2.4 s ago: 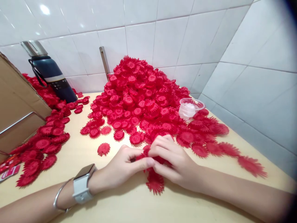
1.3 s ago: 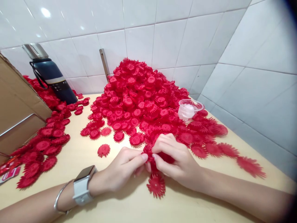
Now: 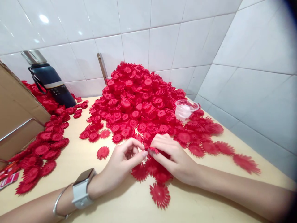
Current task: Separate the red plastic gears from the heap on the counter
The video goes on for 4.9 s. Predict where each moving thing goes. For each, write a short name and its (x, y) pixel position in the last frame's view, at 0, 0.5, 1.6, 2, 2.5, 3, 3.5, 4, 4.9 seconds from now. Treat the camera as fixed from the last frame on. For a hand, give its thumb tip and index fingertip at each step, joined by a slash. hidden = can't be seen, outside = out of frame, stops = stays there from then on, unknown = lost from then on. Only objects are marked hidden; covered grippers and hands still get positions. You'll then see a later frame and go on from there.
left hand: (146, 151)/(144, 155) (144, 150)/(144, 149) (144, 150)/(145, 155) (146, 152)/(148, 157) (137, 141)/(137, 147) (129, 135)/(128, 139) (144, 151)/(146, 150) (131, 137)/(132, 141) (117, 106)/(115, 110)
right hand: (150, 150)/(158, 162) (148, 152)/(160, 165) (150, 151)/(153, 155) (149, 150)/(152, 158) (156, 143)/(158, 148) (158, 138)/(161, 143) (151, 145)/(152, 154) (156, 141)/(159, 148) (145, 118)/(148, 123)

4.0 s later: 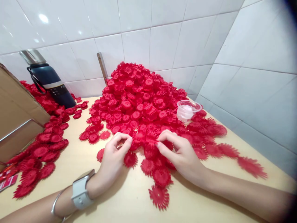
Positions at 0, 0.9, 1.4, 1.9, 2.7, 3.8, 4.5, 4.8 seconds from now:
red spiky plastic gear: (162, 177) (162, 177) (150, 164) hidden hidden hidden hidden hidden
left hand: (132, 139)/(133, 144) (117, 108)/(116, 112) (86, 110)/(87, 115) (70, 117)/(70, 114) (116, 95)/(120, 94) (153, 147)/(153, 148) (141, 151)/(148, 151) (139, 148)/(146, 150)
right hand: (158, 143)/(161, 151) (146, 120)/(149, 124) (148, 164)/(141, 159) (142, 140)/(136, 123) (120, 110)/(112, 124) (163, 137)/(156, 150) (152, 153)/(149, 149) (149, 154)/(152, 167)

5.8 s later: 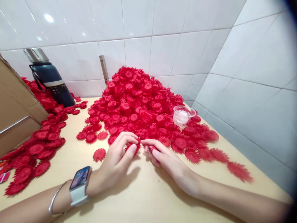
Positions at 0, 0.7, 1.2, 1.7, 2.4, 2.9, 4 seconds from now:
small stack of red plastic gears: (152, 149) (151, 150) (154, 151) (154, 151) (156, 151) (156, 155) (151, 153)
left hand: (134, 145)/(139, 147) (134, 144)/(141, 146) (135, 144)/(141, 145) (135, 144)/(141, 146) (148, 170)/(150, 171) (143, 160)/(148, 162) (146, 160)/(149, 165)
right hand: (153, 148)/(141, 143) (154, 151)/(143, 145) (155, 152)/(146, 144) (155, 149)/(148, 141) (158, 150)/(150, 143) (159, 153)/(150, 140) (153, 162)/(149, 148)

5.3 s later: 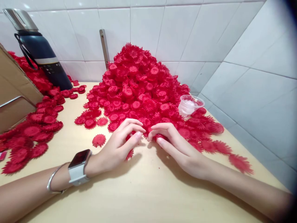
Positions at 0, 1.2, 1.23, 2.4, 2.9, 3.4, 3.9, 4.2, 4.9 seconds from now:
small stack of red plastic gears: (159, 138) (176, 133) (176, 133) (165, 131) (174, 115) (171, 135) (177, 133) (172, 131) (175, 131)
right hand: (158, 139)/(151, 132) (175, 122)/(173, 116) (176, 121)/(173, 116) (163, 136)/(171, 128) (172, 119)/(173, 114) (175, 137)/(170, 132) (171, 124)/(165, 122) (170, 127)/(166, 118) (169, 129)/(169, 125)

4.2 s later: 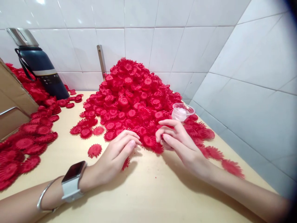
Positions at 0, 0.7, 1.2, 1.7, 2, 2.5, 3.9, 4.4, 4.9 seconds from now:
small stack of red plastic gears: (165, 140) (168, 140) (167, 143) (155, 141) (165, 139) (169, 143) (153, 149) (141, 156) (131, 144)
left hand: (135, 140)/(143, 150) (135, 140)/(143, 151) (134, 141)/(143, 151) (134, 141)/(142, 150) (135, 140)/(143, 150) (134, 141)/(143, 151) (141, 153)/(142, 149) (145, 163)/(150, 148) (131, 143)/(131, 156)
right hand: (164, 136)/(159, 127) (163, 138)/(163, 134) (167, 140)/(159, 144) (153, 149)/(150, 139) (160, 143)/(157, 140) (165, 132)/(166, 143) (158, 160)/(150, 154) (148, 156)/(153, 157) (153, 144)/(152, 148)

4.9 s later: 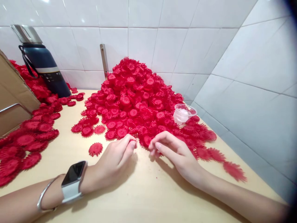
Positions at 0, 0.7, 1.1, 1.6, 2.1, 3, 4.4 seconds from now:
small stack of red plastic gears: (133, 143) (131, 154) (134, 152) (133, 144) (132, 147) stops
left hand: (133, 141)/(132, 155) (139, 154)/(137, 160) (132, 144)/(133, 162) (140, 148)/(143, 136) (135, 145)/(141, 146) (134, 145)/(132, 158) (139, 149)/(145, 145)
right hand: (155, 143)/(154, 147) (157, 139)/(157, 143) stops

